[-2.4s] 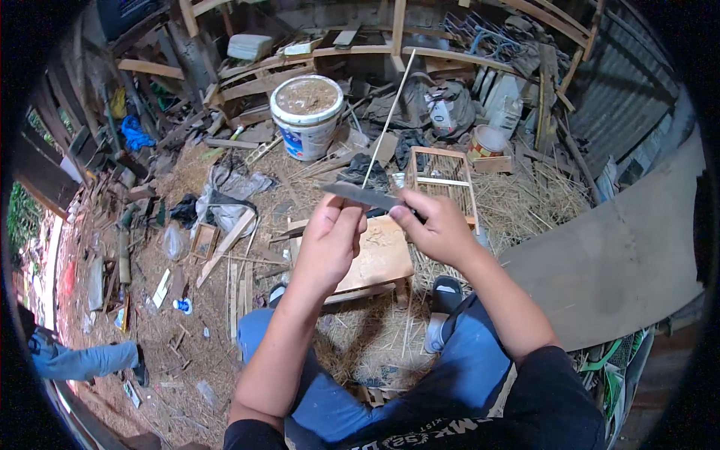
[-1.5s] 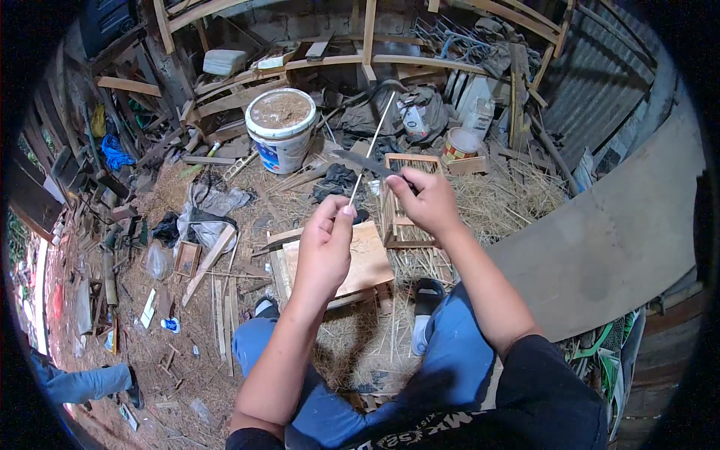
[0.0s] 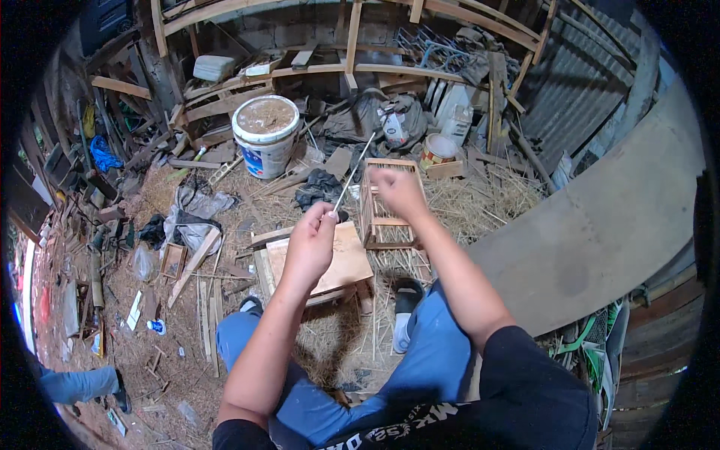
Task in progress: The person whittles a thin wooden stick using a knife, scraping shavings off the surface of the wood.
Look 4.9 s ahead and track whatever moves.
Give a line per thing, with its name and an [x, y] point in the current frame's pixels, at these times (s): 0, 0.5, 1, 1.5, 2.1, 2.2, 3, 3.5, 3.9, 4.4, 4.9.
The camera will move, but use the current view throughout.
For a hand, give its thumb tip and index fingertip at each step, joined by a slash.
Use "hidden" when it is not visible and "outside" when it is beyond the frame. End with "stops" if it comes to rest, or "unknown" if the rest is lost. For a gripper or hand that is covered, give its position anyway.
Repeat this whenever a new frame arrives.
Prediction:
thin wooden stick: [354, 172] [374, 187] [370, 191] [370, 192] [370, 191] [371, 191] [352, 179] [362, 186] [350, 172] [353, 184] [341, 180]
knife with dark handle: [367, 169] [421, 156] [411, 159] [411, 159] [412, 159] [413, 160] [348, 195] [380, 176] [351, 190] [362, 188] [334, 201]
left hand: [337, 216]/[343, 221] [341, 221]/[339, 223] [350, 218]/[352, 226] [352, 217]/[354, 227] [353, 218]/[350, 224] [355, 219]/[351, 224] [339, 210]/[347, 214] [346, 214]/[351, 221] [336, 207]/[344, 213] [341, 211]/[346, 215] [329, 208]/[335, 215]
right hand: [373, 173]/[381, 187] [413, 151]/[409, 158] [394, 161]/[391, 166] [393, 163]/[391, 171] [396, 163]/[386, 169] [396, 164]/[386, 169] [360, 203]/[372, 208] [384, 182]/[391, 189] [365, 198]/[372, 205] [363, 201]/[369, 202] [347, 205]/[365, 212]

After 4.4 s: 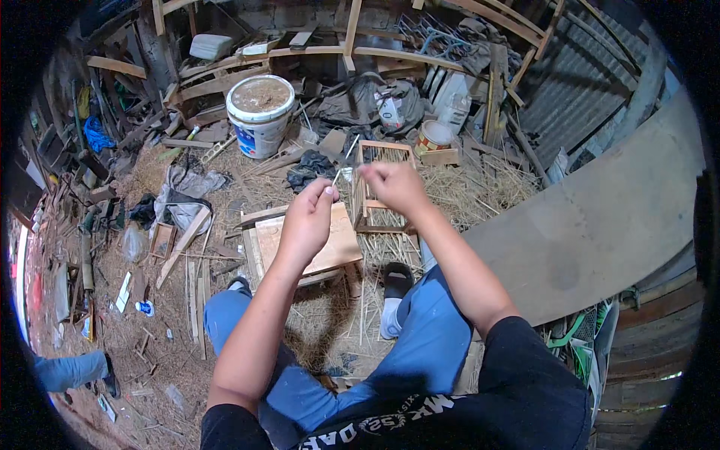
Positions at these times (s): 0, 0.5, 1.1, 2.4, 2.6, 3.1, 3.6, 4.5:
thin wooden stick: [344, 162] [333, 158] [337, 166] [326, 163] [328, 161] [326, 161] [333, 159] [326, 157]
knife with dark handle: [353, 166] [325, 179] [362, 148] [324, 178] [325, 176] [340, 165] [376, 142] [389, 133]
left hand: [331, 189]/[336, 193] [319, 185]/[325, 193] [325, 193]/[332, 202] [320, 183]/[326, 192] [317, 184]/[324, 190] [317, 181]/[322, 191] [322, 183]/[328, 193] [316, 183]/[315, 190]
right hand: [354, 180]/[360, 182] [338, 184]/[356, 192] [365, 154]/[374, 173] [332, 184]/[335, 187] [330, 184]/[340, 190] [347, 164]/[356, 177] [375, 144]/[377, 166] [380, 142]/[387, 165]

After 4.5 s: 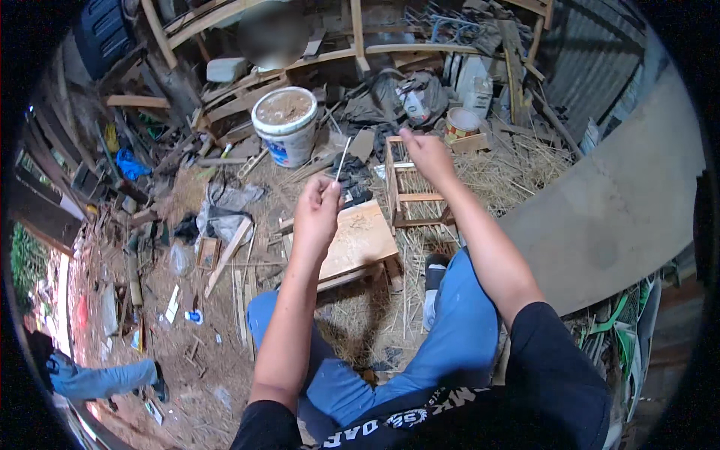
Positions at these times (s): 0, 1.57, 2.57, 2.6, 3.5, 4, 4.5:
thin wooden stick: [342, 161] [363, 160] [362, 151] [364, 150] [363, 154] [356, 156] [355, 155]
knife with dark handle: [402, 128] [388, 128] [376, 149] [387, 140] [382, 140] [356, 170] [354, 166]
left hand: [335, 186]/[336, 193] [357, 181]/[362, 190] [358, 172]/[364, 179] [359, 172]/[365, 181] [357, 173]/[366, 184] [349, 175]/[356, 184] [347, 177]/[357, 188]
right hand: [394, 138]/[406, 159] [368, 152]/[369, 155] [379, 153]/[386, 159] [385, 146]/[390, 154] [387, 146]/[393, 157] [364, 174]/[382, 176] [366, 169]/[379, 175]

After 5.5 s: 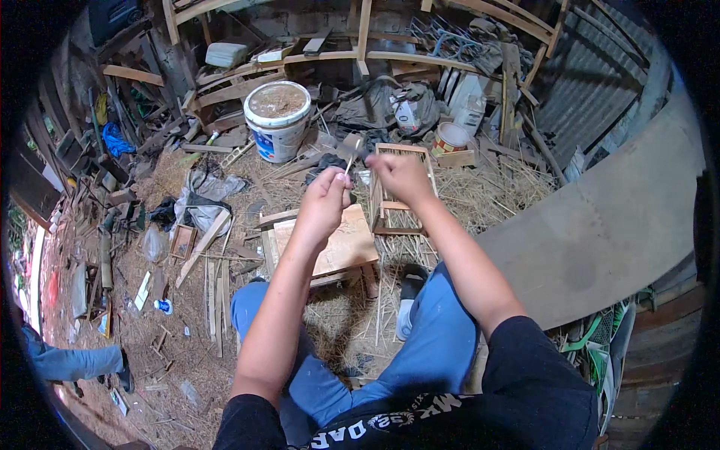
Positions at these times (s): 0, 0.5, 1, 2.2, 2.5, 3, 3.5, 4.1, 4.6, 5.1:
thin wooden stick: [353, 155] [356, 161] [358, 158] [355, 158] [348, 144] [302, 180] [287, 175] [278, 190] [290, 185] [323, 209]
knife with dark handle: [360, 154] [346, 176] [379, 151] [345, 178] [393, 136] [344, 172] [339, 184] [332, 192] [356, 180] [376, 173]
left hand: [345, 174]/[350, 187] [345, 177]/[351, 190] [348, 176]/[356, 187] [340, 180]/[345, 190] [336, 169]/[347, 178] [274, 151]/[285, 149] [252, 150]/[256, 145] [238, 161]/[238, 159] [242, 169]/[235, 162] [286, 228]/[284, 229]
right hand: [370, 159]/[382, 170] [359, 182]/[372, 188] [379, 159]/[382, 173] [359, 170]/[372, 180] [395, 142]/[397, 170] [329, 199]/[335, 203] [325, 214]/[330, 214] [319, 221]/[326, 220] [338, 201]/[343, 201] [362, 190]/[365, 193]

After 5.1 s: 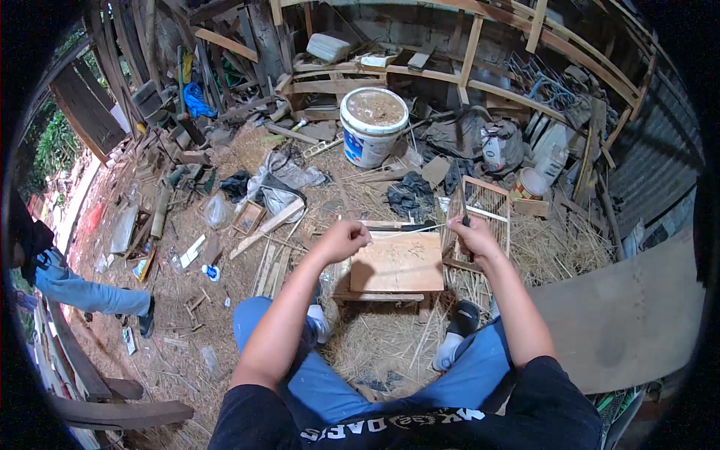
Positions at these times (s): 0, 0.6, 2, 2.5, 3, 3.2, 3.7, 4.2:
thin wooden stick: [407, 232] [401, 275] [388, 291] stops
knife with dark handle: [465, 210] [464, 247] [415, 292] [420, 285] [390, 291] [414, 285] stops
left hand: [367, 241]/[364, 241] [365, 271]/[362, 270] [352, 289]/[346, 289] stops
right hand: [448, 223]/[450, 226] [449, 257]/[449, 261] [416, 300]/[415, 313] [413, 295]/[411, 309] [394, 300]/[393, 310] [403, 298]/[401, 308] [410, 295]/[409, 307] [405, 294]/[406, 307]

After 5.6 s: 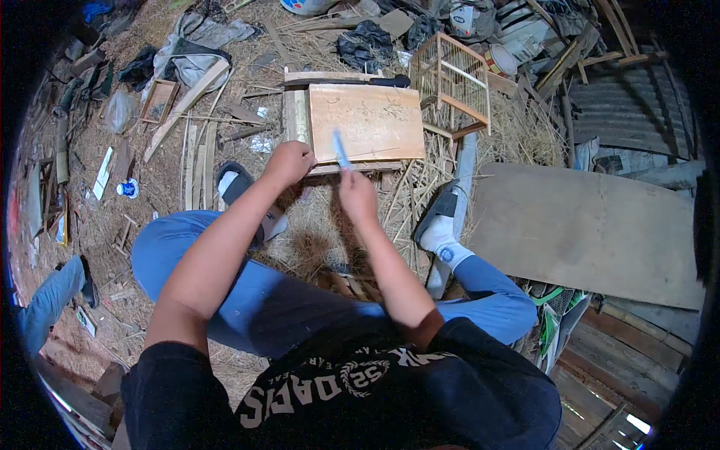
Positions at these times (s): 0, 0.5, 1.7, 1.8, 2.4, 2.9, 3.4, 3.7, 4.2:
knife with dark handle: [341, 155] [355, 153] [371, 150] [387, 148] [376, 147] [344, 153] [380, 150] stops
right hand: [351, 168]/[351, 182] [356, 165]/[354, 177] [377, 162]/[376, 176] [382, 160]/[379, 173] [368, 162]/[363, 170] [353, 167]/[348, 179] [376, 161]/[373, 174] [382, 159]/[381, 172] [379, 158]/[379, 171]

